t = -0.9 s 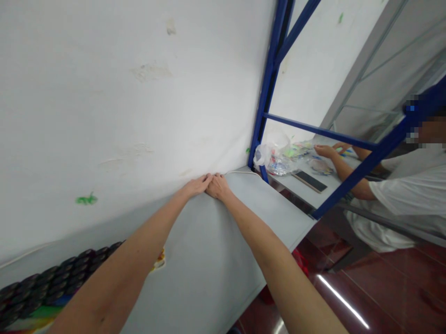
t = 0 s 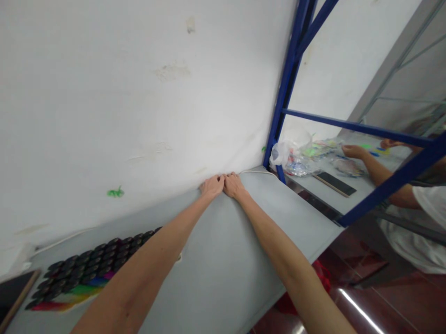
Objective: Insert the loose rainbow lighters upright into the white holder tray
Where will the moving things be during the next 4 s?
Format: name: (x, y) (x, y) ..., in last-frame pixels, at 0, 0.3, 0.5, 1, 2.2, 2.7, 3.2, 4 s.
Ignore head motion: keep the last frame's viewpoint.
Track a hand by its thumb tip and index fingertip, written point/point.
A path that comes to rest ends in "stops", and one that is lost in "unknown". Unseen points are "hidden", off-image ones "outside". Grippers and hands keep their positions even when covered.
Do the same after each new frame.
yellow lighter with black top: hidden hidden hidden (226, 181) (141, 230) (141, 243) (140, 249) (139, 260)
left hand: (225, 182)/(219, 181) (225, 181)/(220, 179) (226, 180)/(221, 178) (220, 181)/(214, 178) (30, 303)/(35, 311) (39, 311)/(45, 318) (54, 303)/(58, 313) (57, 309)/(62, 318)
right hand: (221, 182)/(222, 180) (220, 182)/(219, 181) (220, 182)/(220, 181) (223, 181)/(221, 175) (124, 225)/(135, 221) (121, 228)/(144, 256) unknown

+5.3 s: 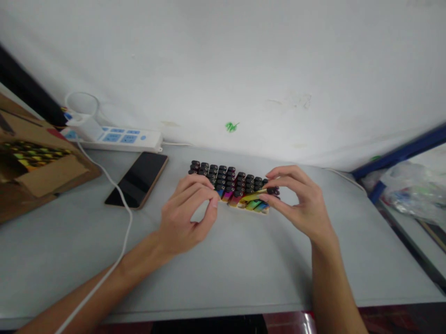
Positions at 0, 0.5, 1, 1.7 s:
yellow lighter with black top: (256, 195) (248, 200) stops
left hand: (214, 197)/(219, 208) (214, 198)/(220, 207) (213, 197)/(218, 206) (218, 186)/(213, 158)
right hand: (261, 195)/(264, 189) (242, 199)/(245, 192) (246, 199)/(250, 193) (240, 197)/(248, 163)

